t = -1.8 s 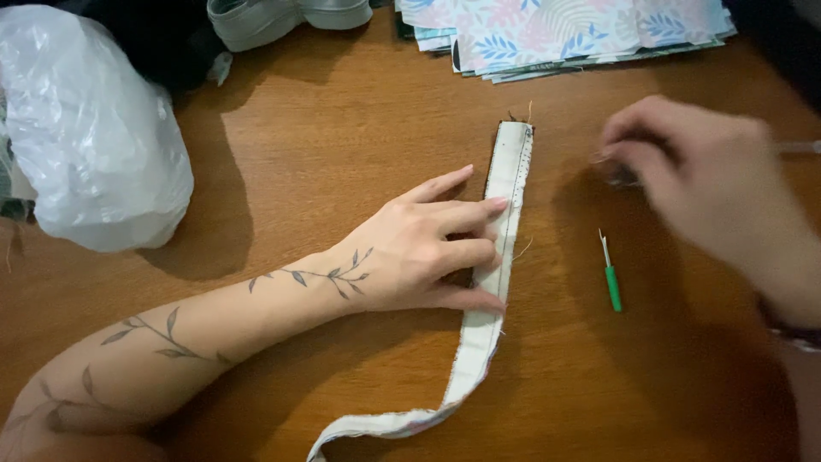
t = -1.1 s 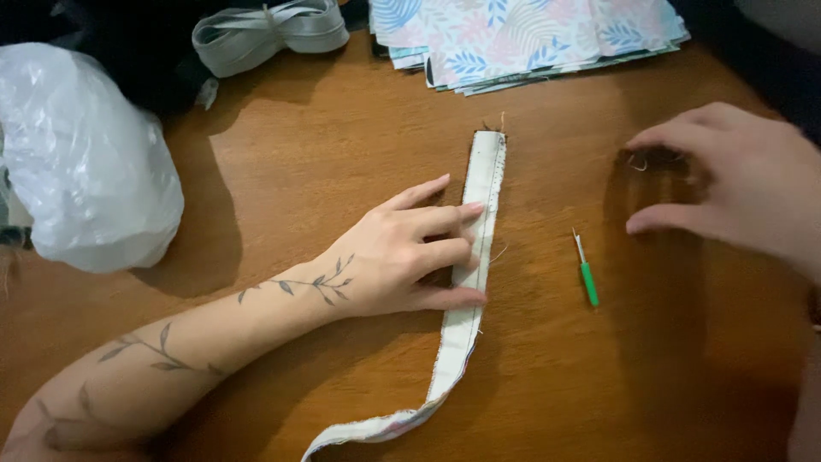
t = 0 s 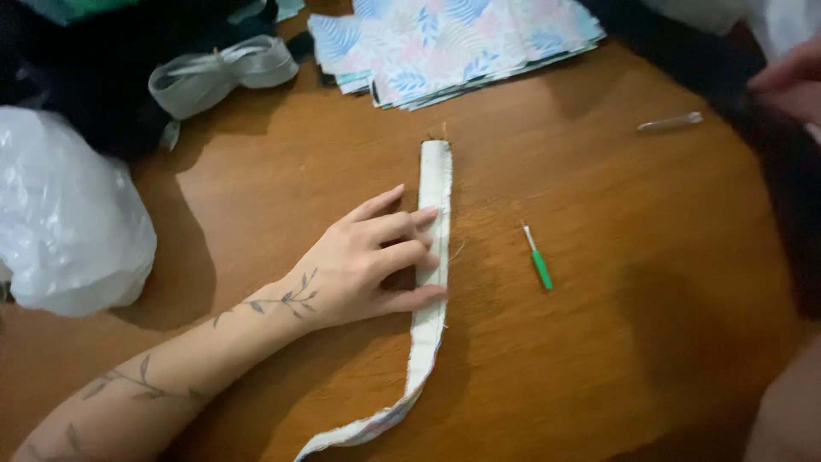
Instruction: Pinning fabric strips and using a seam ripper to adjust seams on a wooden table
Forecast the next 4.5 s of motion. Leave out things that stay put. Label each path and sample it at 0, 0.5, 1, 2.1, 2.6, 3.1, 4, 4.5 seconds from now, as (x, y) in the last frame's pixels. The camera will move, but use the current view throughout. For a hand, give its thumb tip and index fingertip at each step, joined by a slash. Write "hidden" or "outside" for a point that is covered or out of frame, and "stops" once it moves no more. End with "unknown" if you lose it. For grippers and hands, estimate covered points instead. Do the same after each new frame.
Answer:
long fabric strip, pastel striped with white backing: (427, 323) (427, 323) (427, 323) (427, 323) (427, 323) (401, 249) (402, 252) (389, 250)
green-handled seam ripper: (538, 259) (538, 259) (538, 259) (538, 259) (538, 259) (516, 228) hidden hidden
left hand: (443, 294)/(421, 272) (454, 287)/(440, 272) (454, 282)/(445, 273) (457, 284)/(446, 277) (454, 316)/(427, 263) (397, 270)/(418, 241) (424, 269)/(427, 234) (421, 254)/(426, 251)

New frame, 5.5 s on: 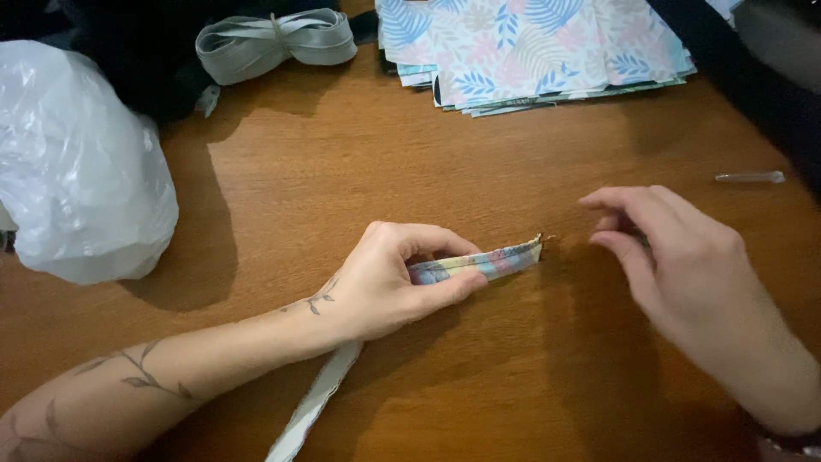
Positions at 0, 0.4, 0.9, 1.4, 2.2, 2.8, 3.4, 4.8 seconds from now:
long fabric strip, pastel striped with white backing: (443, 271) (444, 276) (441, 297) (447, 295) (443, 279) (440, 280) (441, 279) (443, 293)
left hand: (478, 278)/(482, 273) (481, 289)/(485, 281) (489, 315)/(497, 307) (470, 309)/(492, 306) (457, 295)/(478, 298) (458, 297)/(481, 293) (460, 291)/(483, 290) (476, 312)/(439, 319)
right hand: (600, 238)/(590, 203) (583, 257)/(588, 214) (508, 299)/(509, 297) (588, 225)/(585, 253) (602, 248)/(594, 251) (575, 263)/(570, 262) (582, 289)/(558, 253) (494, 298)/(487, 283)

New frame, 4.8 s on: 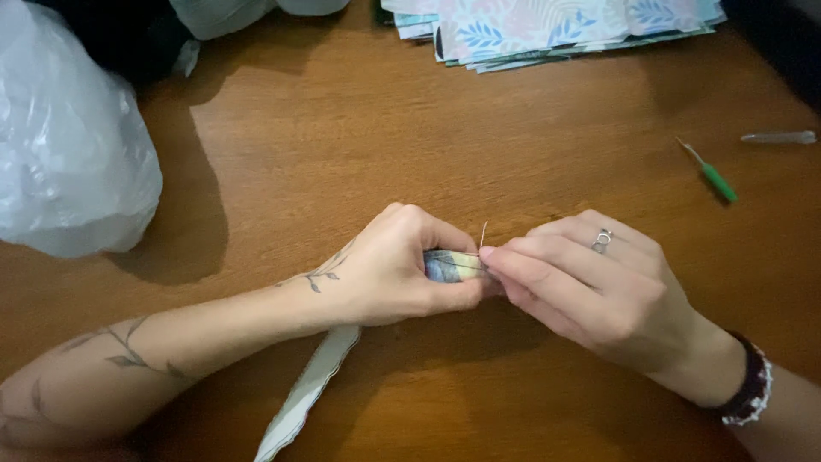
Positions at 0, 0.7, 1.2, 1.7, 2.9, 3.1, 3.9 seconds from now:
long fabric strip, pastel striped with white backing: (445, 266) (443, 266) (451, 281) (523, 302) (494, 308) (515, 327) (528, 351)
left hand: (480, 285)/(440, 293) (479, 283)/(446, 296) (489, 294)/(503, 285) (487, 300)/(501, 293) (480, 300)/(446, 311) (477, 314)/(491, 324) (500, 355)/(493, 339)
right hand: (500, 269)/(493, 253) (516, 264)/(529, 253) (588, 238)/(571, 229) (586, 239)/(590, 229) (517, 323)/(530, 312) (602, 224)/(598, 202) (633, 224)/(626, 219)

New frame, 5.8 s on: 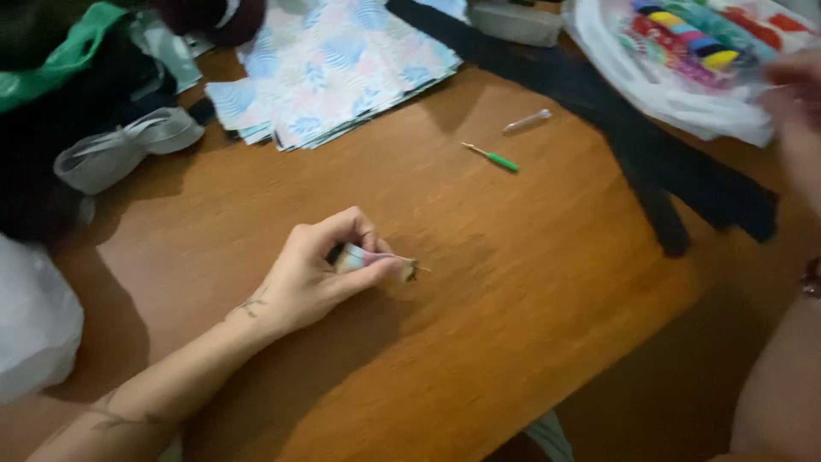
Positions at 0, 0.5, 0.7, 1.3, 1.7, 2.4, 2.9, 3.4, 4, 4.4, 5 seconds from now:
long fabric strip, pastel striped with white backing: (357, 258) (327, 254) (322, 246) (322, 246) (316, 239) stops
green-handled seam ripper: (493, 158) (491, 147) (490, 142) (488, 130) (475, 162) (430, 252) (433, 253) (437, 228) (443, 199) (431, 238) (429, 235)
left hand: (400, 265)/(363, 261) (369, 251)/(373, 248) (363, 249)/(365, 241) (362, 251)/(367, 233) (355, 245)/(362, 227) (355, 242)/(360, 225) (355, 245)/(364, 229) (356, 242)/(360, 227) stops
right hand: (754, 92)/(760, 67) (462, 174)/(460, 160) (477, 158)/(476, 137) (486, 129)/(485, 118) (445, 160)/(445, 162) (411, 256)/(392, 237) (409, 256)/(391, 239) (453, 230)/(443, 223) (416, 198)/(407, 195) (400, 236)/(390, 228) (397, 233)/(393, 229)

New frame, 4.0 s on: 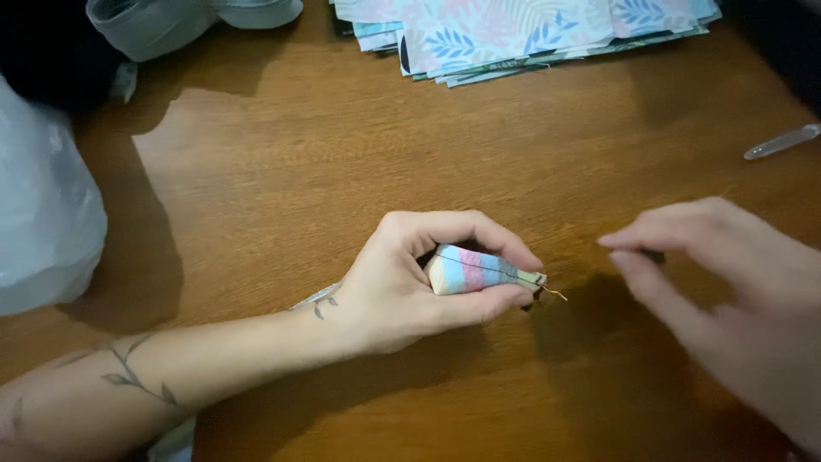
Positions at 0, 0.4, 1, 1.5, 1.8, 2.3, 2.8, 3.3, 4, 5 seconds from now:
long fabric strip, pastel striped with white backing: (459, 271) (459, 271) (460, 271) (460, 270) (461, 272) (460, 269) (458, 266) (475, 308) (471, 296) (473, 293)
green-handled seam ripper: (648, 254) (610, 308) (606, 300) (606, 301) (601, 302) (622, 264) (616, 254) (595, 281) (632, 254) (624, 254)
left hand: (528, 300)/(531, 274) (526, 299)/(529, 274) (528, 299)/(531, 275) (528, 299)/(531, 275) (526, 300)/(533, 277) (527, 297)/(530, 272) (526, 291)/(529, 270) (531, 349)/(542, 330) (532, 335)/(550, 307) (532, 335)/(551, 303)
right hand: (619, 248)/(609, 240) (578, 301)/(572, 289) (574, 295)/(575, 292) (575, 293)/(574, 290) (567, 302)/(564, 295) (604, 265)/(596, 259) (601, 254)/(596, 246) (586, 286)/(576, 279) (603, 257)/(598, 243) (564, 306)/(578, 310)

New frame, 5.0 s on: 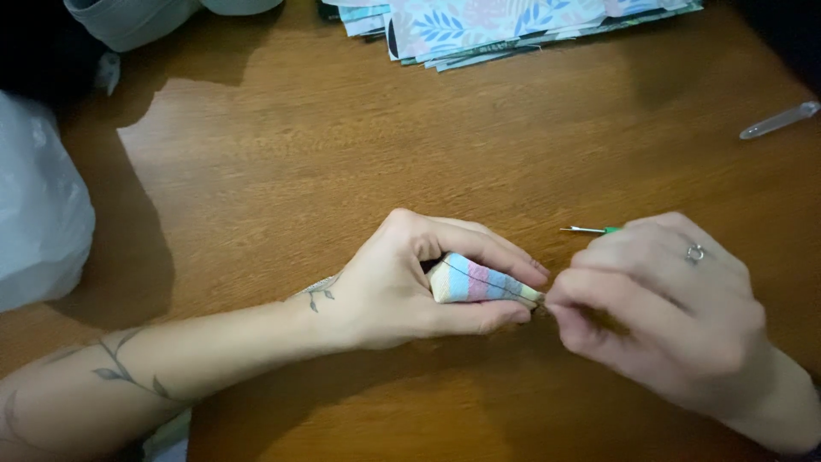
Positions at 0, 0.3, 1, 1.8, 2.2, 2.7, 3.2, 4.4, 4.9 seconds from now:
long fabric strip, pastel striped with white backing: (462, 280) (460, 279) (466, 300) (465, 286) (460, 333) (517, 322) (510, 318) (518, 316) (528, 338)
left hand: (522, 321)/(540, 288) (523, 319)/(539, 285) (521, 344)/(543, 314) (531, 329)/(535, 305) (514, 337)/(506, 350) (519, 342)/(507, 354) (524, 328)/(487, 341) (519, 329)/(498, 344) (502, 362)/(507, 359)
right hand: (554, 291)/(569, 295) (594, 278)/(599, 276) (560, 287)/(559, 280) (596, 277)/(594, 277) (592, 281)/(597, 265) (549, 340)/(550, 314) (556, 337)/(545, 316) (618, 314)/(605, 292) (566, 351)/(558, 324)

